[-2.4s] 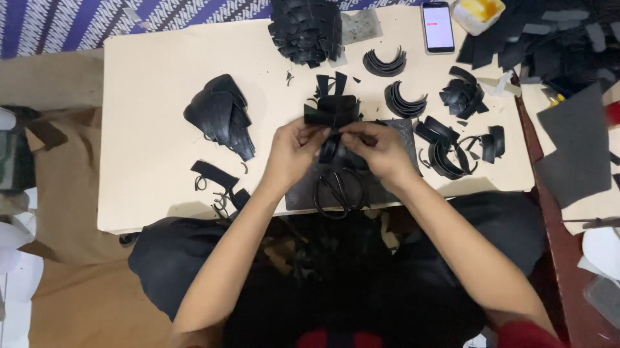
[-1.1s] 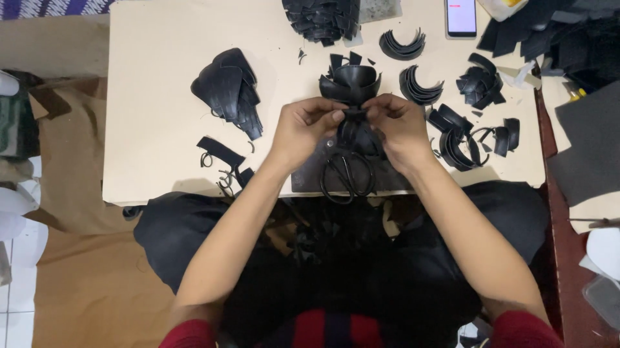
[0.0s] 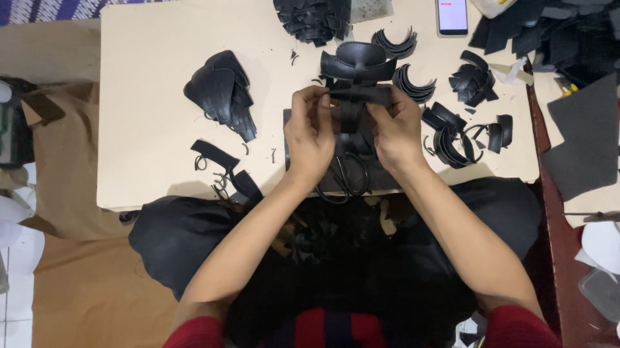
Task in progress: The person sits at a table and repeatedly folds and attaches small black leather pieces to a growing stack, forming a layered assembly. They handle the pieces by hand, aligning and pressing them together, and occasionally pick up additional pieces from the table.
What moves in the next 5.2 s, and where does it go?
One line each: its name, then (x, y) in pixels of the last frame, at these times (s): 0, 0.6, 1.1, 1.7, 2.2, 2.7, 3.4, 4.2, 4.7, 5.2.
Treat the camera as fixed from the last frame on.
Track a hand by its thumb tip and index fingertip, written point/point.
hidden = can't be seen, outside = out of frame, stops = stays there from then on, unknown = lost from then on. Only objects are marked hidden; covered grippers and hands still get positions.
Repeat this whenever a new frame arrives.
black woven leather sandal upper: (356, 79) (343, 84) (340, 89) (334, 92) (334, 105) (351, 112) (328, 98) (316, 78) (315, 67) (319, 68)
short black leather strip: hidden hidden hidden hidden hidden hidden (467, 61) (360, 86) (347, 98) (351, 97)
left hand: (322, 100)/(324, 93) (330, 98)/(329, 108) (348, 100)/(343, 99) (342, 105)/(341, 97) (338, 121)/(336, 114) (364, 140)/(360, 118) (332, 107)/(334, 103) (333, 94)/(323, 82) (334, 100)/(325, 88) (338, 99)/(326, 92)
right hand: (368, 95)/(366, 92) (359, 101)/(361, 97) (363, 101)/(360, 94) (355, 102)/(361, 104) (357, 111)/(360, 114) (358, 130)/(367, 117) (464, 55)/(475, 62) (369, 90)/(369, 73) (336, 101)/(343, 98) (339, 97)/(345, 96)

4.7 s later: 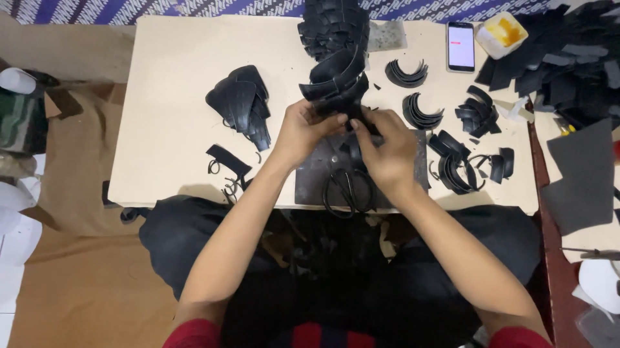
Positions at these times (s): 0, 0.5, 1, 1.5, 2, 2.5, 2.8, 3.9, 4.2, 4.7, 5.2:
black woven leather sandal upper: (337, 87) (340, 89) (347, 96) (347, 88) (334, 81) (343, 81) (341, 84) (348, 88) (350, 85) (350, 83) (343, 87)
short black leather strip: (364, 118) (367, 117) (365, 121) (364, 115) (378, 96) (365, 108) (363, 107) (359, 115) stops
right hand: (354, 119)/(361, 117) (356, 117)/(361, 117) (356, 126)/(361, 125) (355, 119)/(358, 116) (386, 100)/(369, 118) (370, 112)/(371, 103) (368, 109)/(367, 101) (368, 106)/(363, 108) (351, 112)/(358, 107) (354, 115)/(356, 114) (358, 119)/(363, 108)

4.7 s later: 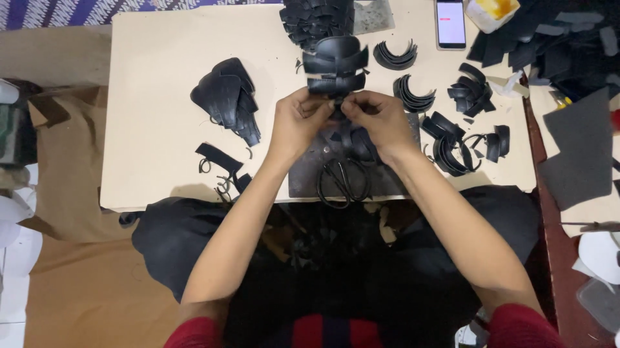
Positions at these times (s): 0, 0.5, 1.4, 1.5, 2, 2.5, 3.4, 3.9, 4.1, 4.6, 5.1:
black woven leather sandal upper: (335, 70) (329, 74) (330, 70) (330, 67) (337, 68) (345, 68) (346, 60) (340, 60) (348, 58) (332, 68) (316, 68)
short black leather strip: (341, 101) (345, 102) (346, 100) (346, 99) (345, 100) (342, 101) (361, 95) (356, 94) (356, 92) (345, 100) (343, 97)
left hand: (337, 105)/(334, 94) (334, 110)/(337, 103) (337, 102)/(334, 97) (341, 99)/(338, 94) (340, 102)/(340, 99) (337, 100)/(332, 94) (333, 102)/(335, 94) (326, 105)/(328, 95) (327, 96)/(330, 87) (326, 99)/(321, 102) (336, 93)/(329, 87)
right hand: (342, 103)/(344, 102) (346, 107)/(350, 95) (350, 100)/(352, 95) (350, 96)/(353, 92) (348, 102)/(350, 99) (342, 104)/(345, 102) (399, 69)/(364, 89) (356, 94)/(352, 93) (358, 92)/(354, 90) (349, 100)/(345, 98) (360, 88)/(345, 95)

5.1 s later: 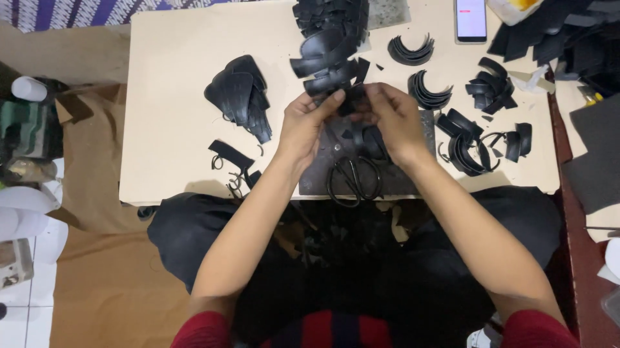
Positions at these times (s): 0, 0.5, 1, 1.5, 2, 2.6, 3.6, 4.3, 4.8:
black woven leather sandal upper: (325, 66) (338, 66) (336, 71) (329, 99) (329, 6) hidden hidden hidden hidden
tapered black leather panel: hidden hidden hidden hidden hidden (230, 74) (351, 122) (346, 125) (342, 127)
left hand: (346, 91)/(339, 84) (341, 85)/(342, 86) (357, 110)/(344, 92) (339, 93)/(335, 93) (329, 111)/(334, 109) (243, 85)/(224, 83) (351, 119)/(344, 108) (341, 124)/(337, 117) (342, 128)/(334, 123)
right hand: (370, 86)/(354, 93) (362, 95)/(369, 99) (350, 104)/(362, 92) (340, 119)/(344, 109) outside (397, 102)/(395, 93) (366, 111)/(364, 107) (346, 124)/(354, 116) (348, 129)/(349, 122)

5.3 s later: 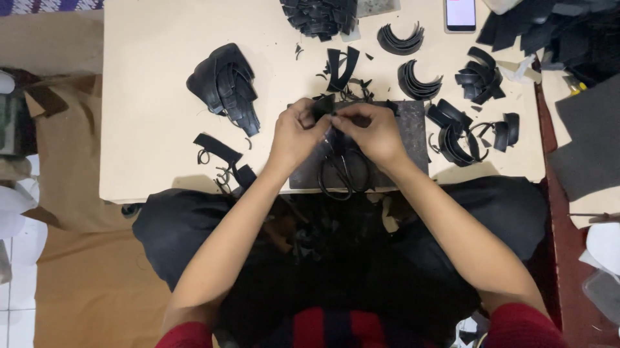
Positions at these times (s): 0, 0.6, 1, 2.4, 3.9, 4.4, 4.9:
tapered black leather panel: (329, 118) (330, 118) (316, 108) (337, 128) (331, 129) stops
curved black leather strip: (333, 66) (333, 66) (332, 65) (327, 101) (326, 99) (330, 108) (327, 104)
left hand: (331, 120)/(325, 114) (326, 120)/(321, 108) (310, 106)/(308, 99) (331, 118)/(330, 109) (325, 112)/(328, 98) (332, 119)/(335, 105) (330, 115)/(333, 104)
right hand: (335, 116)/(336, 111) (329, 115)/(332, 112) (332, 78)/(340, 73) (341, 103)/(350, 93) (340, 103)/(341, 101) (343, 109)/(344, 108) (340, 104)/(339, 104)

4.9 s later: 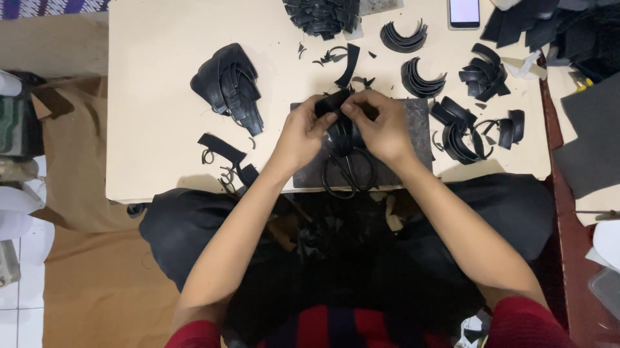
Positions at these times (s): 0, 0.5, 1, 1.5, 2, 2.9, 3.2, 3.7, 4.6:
left hand: (336, 112)/(339, 102) (334, 113)/(338, 107) (333, 111)/(326, 110) (333, 108)/(332, 103) (331, 116)/(332, 110) (340, 118)/(337, 106) (331, 114)/(328, 107) (333, 115)/(330, 108) (338, 108)/(342, 100)
right hand: (346, 101)/(345, 101) (344, 109)/(347, 106) (340, 105)/(345, 101) (339, 113)/(342, 113) (345, 112)/(349, 107) (350, 112)/(352, 111) (347, 109)/(349, 107) (340, 114)/(347, 111) (351, 115)/(350, 109)

